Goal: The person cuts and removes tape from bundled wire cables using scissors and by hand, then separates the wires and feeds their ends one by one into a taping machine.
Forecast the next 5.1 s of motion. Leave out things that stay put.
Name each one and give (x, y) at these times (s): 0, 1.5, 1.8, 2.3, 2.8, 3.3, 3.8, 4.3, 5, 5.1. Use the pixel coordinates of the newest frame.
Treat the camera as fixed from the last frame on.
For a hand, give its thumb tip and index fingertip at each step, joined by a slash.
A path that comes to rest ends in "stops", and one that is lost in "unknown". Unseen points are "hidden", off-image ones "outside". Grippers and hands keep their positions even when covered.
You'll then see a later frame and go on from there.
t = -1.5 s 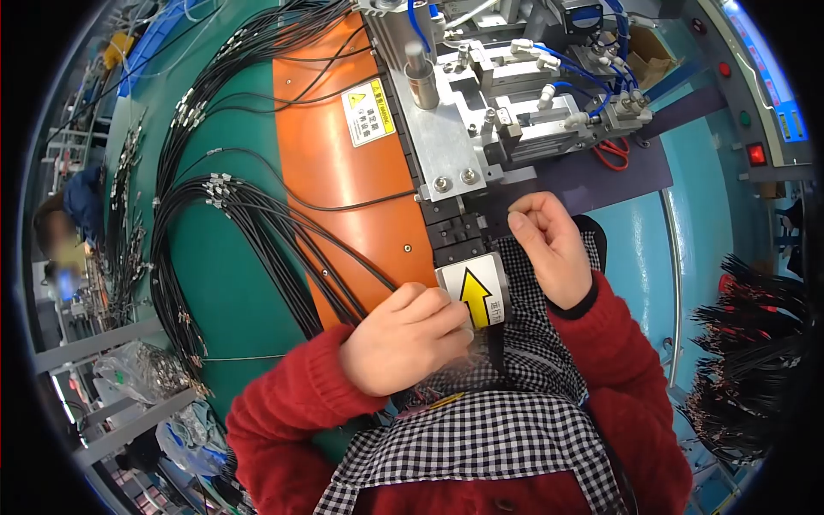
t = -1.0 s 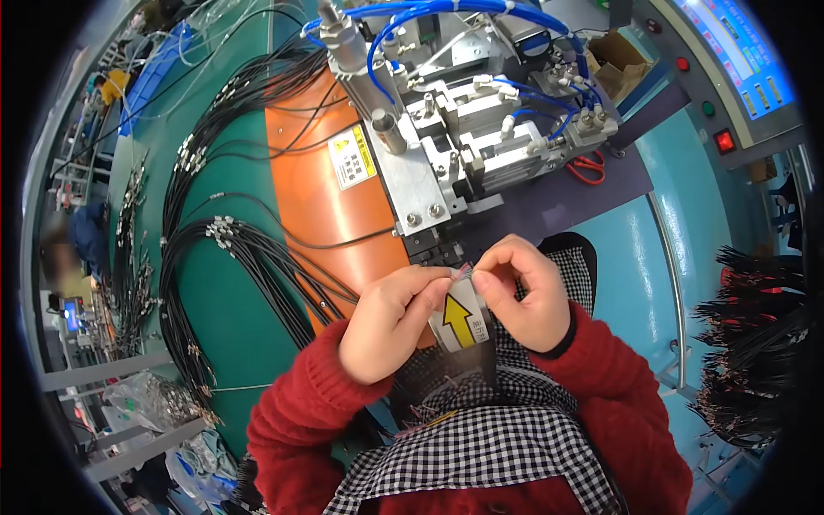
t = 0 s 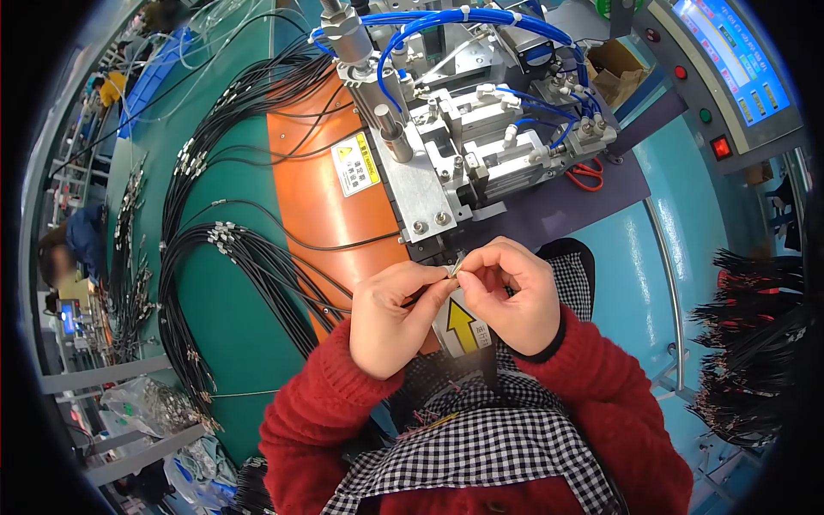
black cable with exposed coloured wire ends: (337, 308) (353, 316) (353, 317) (344, 317) (343, 314) (339, 319) (334, 326) (339, 321) (328, 332) (328, 333)

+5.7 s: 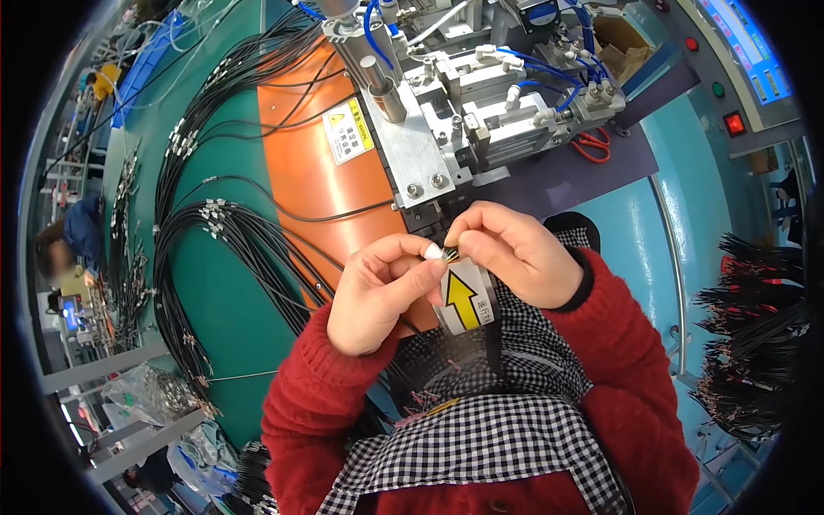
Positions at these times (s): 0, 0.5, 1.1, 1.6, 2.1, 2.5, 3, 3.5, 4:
black cable with exposed coloured wire ends: (315, 309) (322, 294) (323, 278) (324, 278) (328, 276) stops
left hand: (437, 268)/(441, 255) (446, 268)/(451, 258) (422, 245)/(434, 223) (418, 259)/(445, 231) stops
right hand: (463, 258)/(459, 253) (471, 263)/(474, 272) (479, 227)/(478, 224) (478, 229)/(472, 226) (478, 233)/(475, 231) (477, 232)/(476, 230) (475, 232)/(476, 232) (472, 231)/(473, 233) (479, 226)/(478, 224)

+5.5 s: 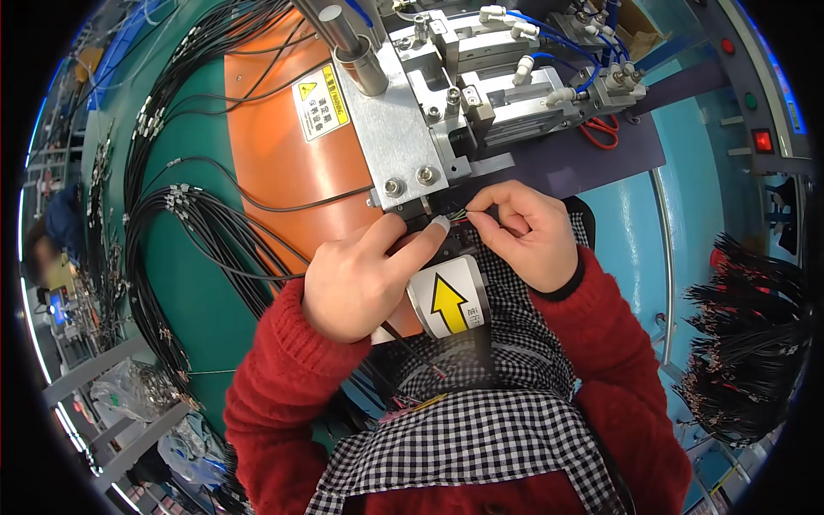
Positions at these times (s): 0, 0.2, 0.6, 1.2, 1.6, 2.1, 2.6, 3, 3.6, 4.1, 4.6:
black cable with exposed coloured wire ends: (295, 277) (295, 278) (298, 295) (277, 328) (277, 328) (278, 329) (284, 323) (291, 317) (288, 318) (289, 318) (291, 292)
left hand: (405, 251)/(435, 223) (404, 250)/(432, 222) (427, 257)/(435, 227) (437, 260)/(440, 239) (438, 263)/(441, 243) (436, 263)/(442, 244) (438, 262)/(442, 242) (449, 275)/(449, 255) (443, 257)/(450, 245) (448, 258)/(450, 251) (431, 250)/(435, 233)
right hand: (477, 226)/(477, 213) (474, 226)/(475, 215) (481, 228)/(485, 223) (465, 257)/(463, 242) (467, 260)/(465, 247) (466, 263)/(465, 250) (470, 262)/(465, 251) (481, 263)/(471, 254) (477, 256)/(470, 249) (475, 259)/(473, 259) (483, 226)/(482, 229)

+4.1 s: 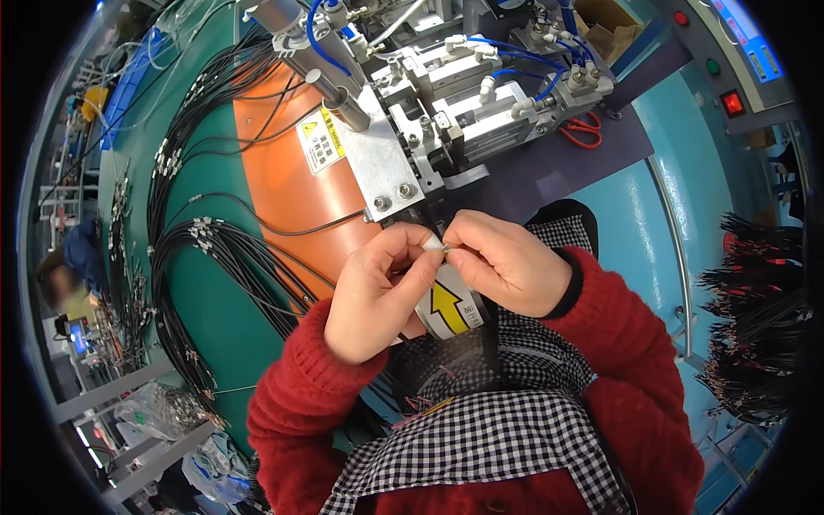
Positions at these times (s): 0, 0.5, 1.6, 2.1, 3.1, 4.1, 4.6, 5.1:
black cable with exposed coloured wire ends: (303, 313) (305, 295) (306, 288) (310, 290) (288, 287) (286, 265) stops
black cable with exposed coloured wire ends: hidden hidden hidden hidden hidden (312, 307) (311, 282) (314, 282)
left hand: (434, 259)/(437, 253) (422, 255)/(425, 240) (408, 301)/(428, 238) (407, 305)/(431, 236) (371, 284)/(381, 260) (430, 328)/(436, 312) (425, 268)/(434, 260) (412, 266)/(418, 260)
right hand: (459, 259)/(457, 258) (467, 231)/(466, 234) (458, 240)/(455, 233) (458, 232)/(455, 237) (452, 230)/(452, 240) (485, 235)/(477, 237) (448, 264)/(448, 258) (436, 267)/(439, 254)

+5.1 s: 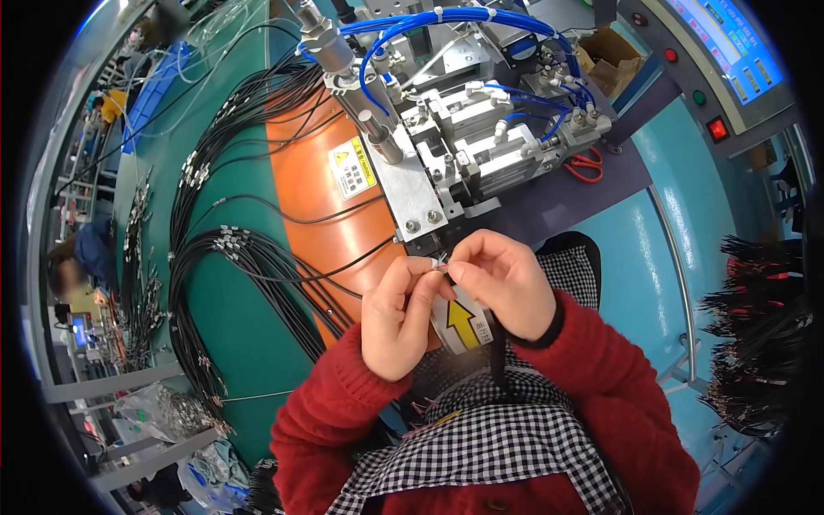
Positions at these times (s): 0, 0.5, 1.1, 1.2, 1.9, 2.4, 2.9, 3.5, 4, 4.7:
left hand: (434, 281)/(439, 277) (432, 281)/(430, 266) (435, 279)/(436, 268) (435, 278)/(436, 266) (437, 279)/(440, 268) (453, 283)/(456, 277) (415, 288)/(432, 269) (414, 289)/(439, 264) (414, 287)/(441, 259) (418, 280)/(444, 255)
right hand: (455, 282)/(458, 271) (461, 256)/(458, 248) (453, 257)/(453, 259) (457, 251)/(455, 251) (462, 278)/(463, 273) (474, 276)/(476, 277) (476, 258)/(476, 258) (476, 251)/(474, 252) (475, 258)/(476, 259) (470, 257)/(469, 261)

